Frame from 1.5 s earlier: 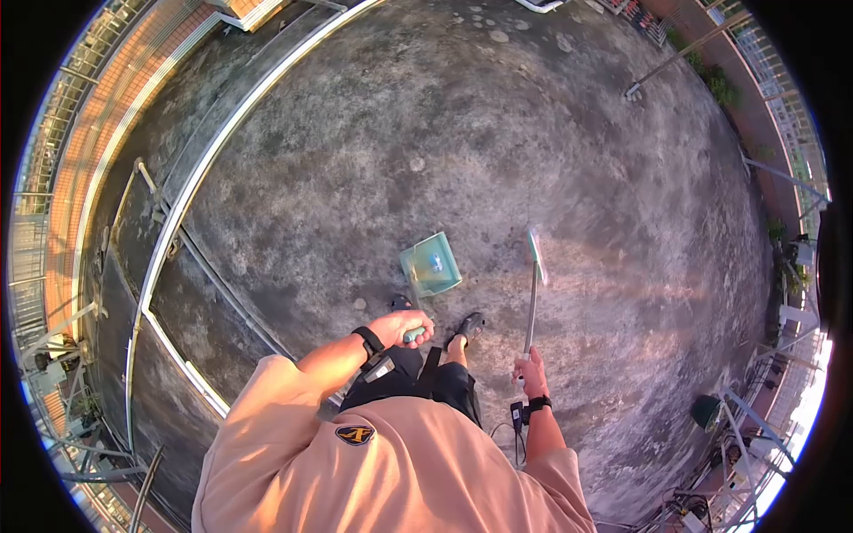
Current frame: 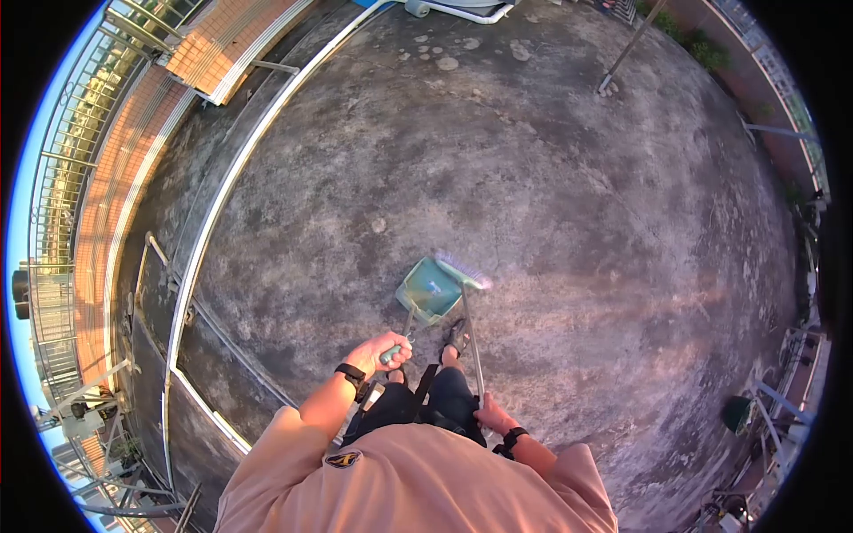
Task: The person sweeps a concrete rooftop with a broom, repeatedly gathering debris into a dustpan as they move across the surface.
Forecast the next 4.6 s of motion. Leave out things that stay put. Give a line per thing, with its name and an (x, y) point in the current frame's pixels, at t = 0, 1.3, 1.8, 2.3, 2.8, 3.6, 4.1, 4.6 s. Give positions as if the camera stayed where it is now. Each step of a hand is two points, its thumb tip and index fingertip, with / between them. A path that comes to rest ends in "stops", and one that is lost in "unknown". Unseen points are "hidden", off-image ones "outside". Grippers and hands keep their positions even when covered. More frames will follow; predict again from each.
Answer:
green long-handled dustpan: (426, 293) (382, 263) (404, 278) (408, 280) (410, 267) (388, 249) (407, 226) (430, 202)
broom with metal handle: (471, 326) (416, 326) (443, 404) (402, 401) (398, 392) (453, 325) (523, 241) (542, 220)
left hand: (409, 345)/(399, 348) (363, 298)/(354, 295) (356, 284)/(350, 282) (361, 285)/(355, 287) (364, 282)/(359, 281) (364, 288)/(359, 289) (368, 278)/(362, 280) (393, 254)/(384, 254)
right hand: (476, 414)/(482, 403) (406, 413)/(417, 402) (377, 458)/(388, 455) (369, 434)/(365, 436) (359, 427)/(353, 430) (423, 406)/(418, 411) (532, 327)/(538, 326) (521, 270)/(525, 268)

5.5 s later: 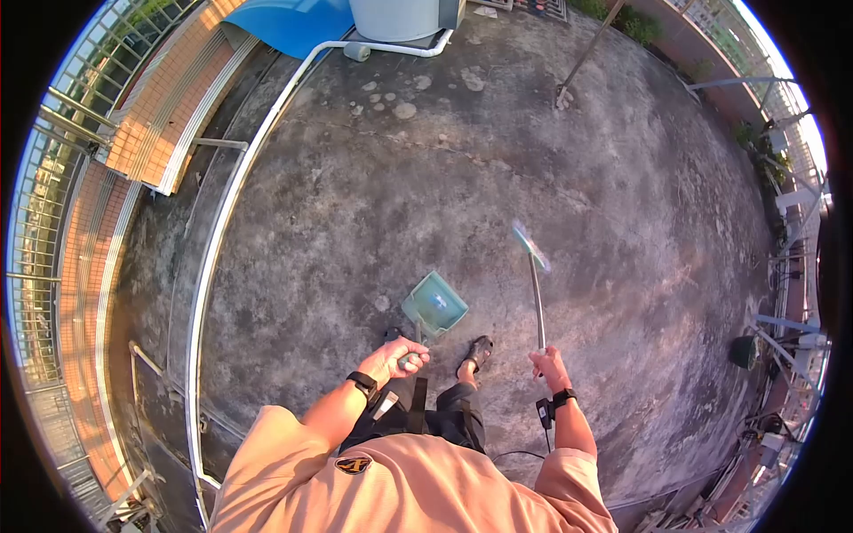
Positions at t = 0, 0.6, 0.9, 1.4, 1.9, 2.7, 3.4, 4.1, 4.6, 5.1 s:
green long-handled dustpan: (433, 308) (438, 311) (438, 310) (435, 305) (456, 314) (573, 325) (566, 298) (573, 311) (569, 297) (566, 286)
broom with metal handle: (537, 296) (474, 355) (510, 316) (486, 319) (490, 357) (601, 377) (570, 366) (536, 354) (581, 370) (537, 340)
left hand: (424, 348)/(419, 354) (424, 345)/(420, 351) (424, 345)/(427, 354) (422, 348)/(419, 353) (428, 354)/(421, 358) (532, 353)/(528, 352) (537, 314)/(532, 309) (545, 334)/(544, 329) (543, 329)/(541, 324) (550, 325)/(549, 322)
right hand: (534, 358)/(538, 356) (500, 431)/(503, 429) (532, 390)/(535, 387) (480, 400)/(487, 393) (475, 440)/(479, 441) (562, 405)/(564, 408) (529, 420)/(531, 424) (485, 399)/(487, 402) (539, 407)/(539, 411) (492, 400)/(492, 401)

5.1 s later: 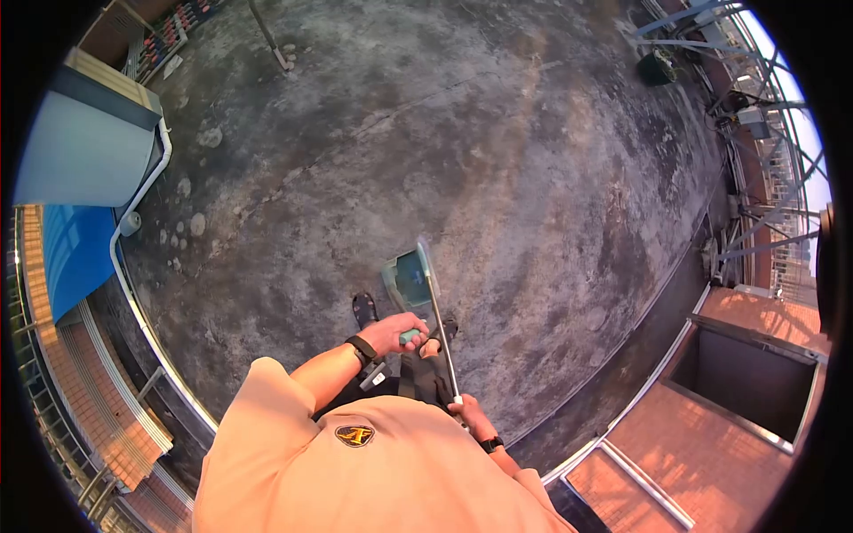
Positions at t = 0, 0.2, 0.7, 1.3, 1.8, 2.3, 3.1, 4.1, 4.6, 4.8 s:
green long-handled dustpan: (408, 282) (422, 278) (512, 223) (517, 209) (495, 184) (479, 170) (522, 102) (492, 99) stops
broom with metal handle: (440, 324) (472, 309) (581, 222) (533, 254) (537, 233) (508, 207) (549, 115) (546, 133) (531, 130) (537, 98)
left hand: (426, 332)/(422, 331) (426, 322)/(420, 320) (495, 282)/(491, 284) (510, 245)/(506, 247) (521, 233)/(515, 234) (512, 201)/(507, 201) (525, 138)/(522, 138) (504, 135)/(499, 134) stops
right hand: (449, 407)/(451, 404) (476, 397)/(481, 396) (574, 273)/(577, 273) (558, 333)/(559, 333) (520, 296)/(523, 297) (538, 280)/(544, 281) (558, 163)/(558, 163) (547, 183)/(551, 186) (577, 195)/(580, 196) (573, 148)/(577, 147)

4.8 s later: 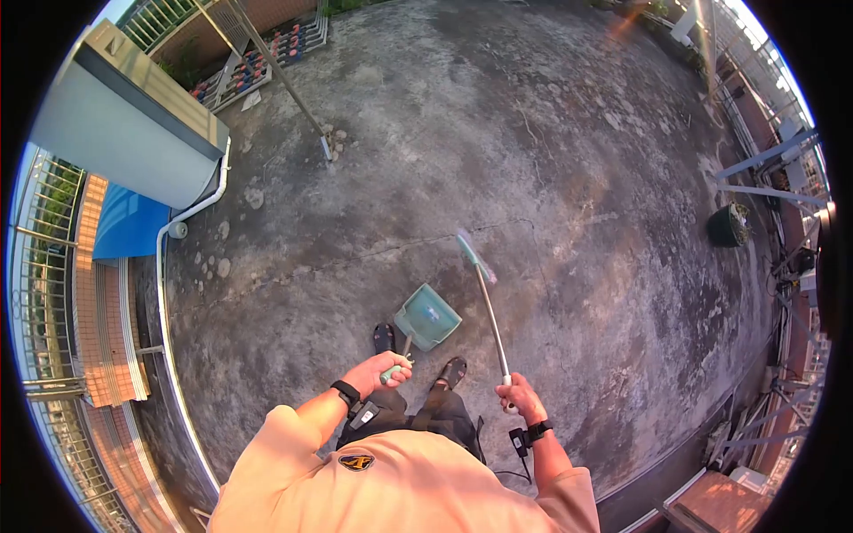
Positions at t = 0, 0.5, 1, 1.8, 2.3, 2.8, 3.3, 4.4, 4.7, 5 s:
green long-handled dustpan: (426, 318) (370, 296) (353, 289) (406, 216) (378, 219) (396, 210) (406, 208) (542, 192) (540, 182) (528, 169)
broom with metal handle: (492, 317) (453, 280) (408, 289) (462, 225) (443, 244) (477, 233) (447, 263) (539, 253) (573, 244) (553, 241)
left hand: (409, 365)/(401, 366) (391, 327)/(386, 329) (384, 309)/(378, 311) (400, 254)/(391, 255) (377, 259)/(369, 261) (392, 255)/(384, 254) (395, 245)/(387, 243) (516, 204)/(513, 201) (509, 200)/(503, 194) (506, 188)/(501, 185)
right hand: (500, 390)/(507, 389) (454, 363)/(462, 356) (452, 345)/(455, 350) (486, 300)/(489, 279) (480, 308)/(491, 289) (465, 295)/(474, 284) (456, 335)/(469, 322) (536, 319)/(540, 307) (557, 295)/(566, 291) (510, 277)/(522, 275)

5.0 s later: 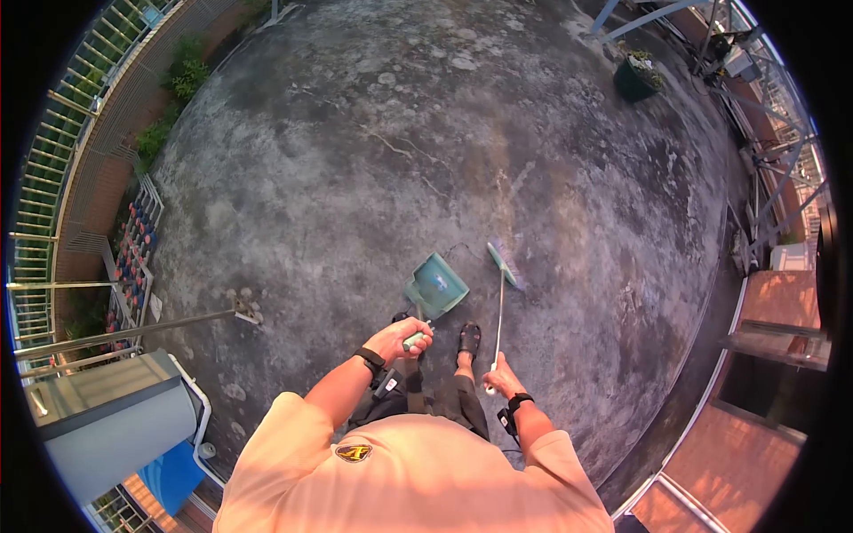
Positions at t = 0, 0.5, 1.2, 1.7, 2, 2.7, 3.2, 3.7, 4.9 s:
green long-handled dustpan: (436, 289) (440, 287) (583, 266) (606, 260) (593, 238) (588, 205) (612, 210) (649, 211) (627, 176)
broom with metal handle: (501, 306) (476, 346) (629, 331) (583, 318) (595, 305) (570, 277) (623, 259) (649, 247) (622, 238)
left hand: (430, 334)/(423, 333) (438, 326)/(432, 326) (557, 308)/(552, 307) (586, 291)/(583, 289) (582, 272)/(579, 269) (588, 244)/(587, 241) (598, 232)/(595, 227) (634, 230)/(634, 227) (636, 213)/(634, 212)
right hand: (486, 377)/(495, 362) (491, 419)/(497, 401) (612, 373)/(618, 363) (562, 377)/(570, 362) (594, 368)/(594, 358) (559, 337)/(562, 329) (619, 319)/(622, 311) (637, 286)/(637, 280) (628, 289)/(623, 285)

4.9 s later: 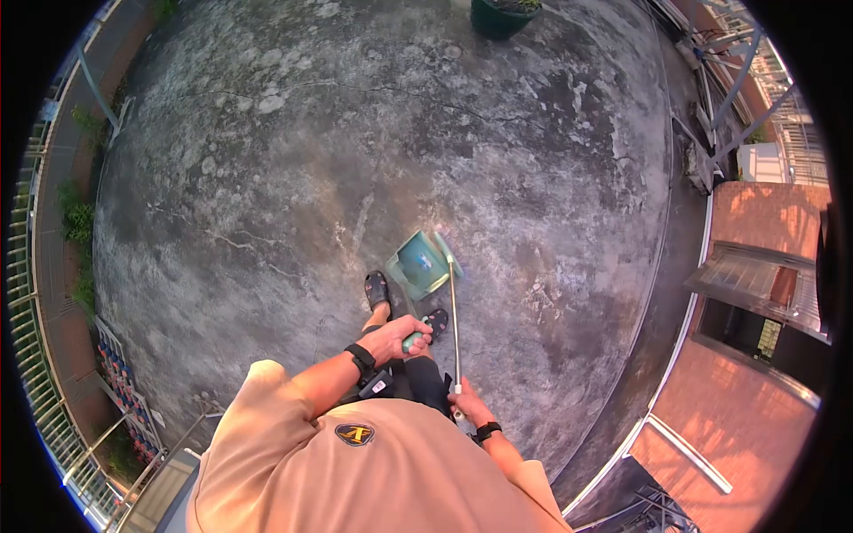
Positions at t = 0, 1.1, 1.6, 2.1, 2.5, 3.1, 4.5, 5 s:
green long-handled dustpan: (418, 268) (369, 238) (388, 218) (396, 191) (375, 195) (276, 220) (250, 257) (236, 321)
broom with metal handle: (454, 316) (427, 290) (474, 182) (452, 225) (437, 187) (376, 201) (322, 222) (222, 227)
left hand: (431, 330)/(425, 332) (402, 287)/(394, 287) (393, 269)/(386, 274) (406, 242)/(400, 249) (396, 249)/(389, 255) (318, 235)/(313, 241) (285, 264)/(283, 274) (273, 326)/(274, 334)
right hand: (450, 397)/(456, 380) (458, 382)/(462, 368) (502, 248)/(505, 241) (512, 297)/(512, 287) (501, 250)/(504, 244) (440, 265)/(444, 253) (404, 201)/(404, 196) (271, 221)/(273, 216)

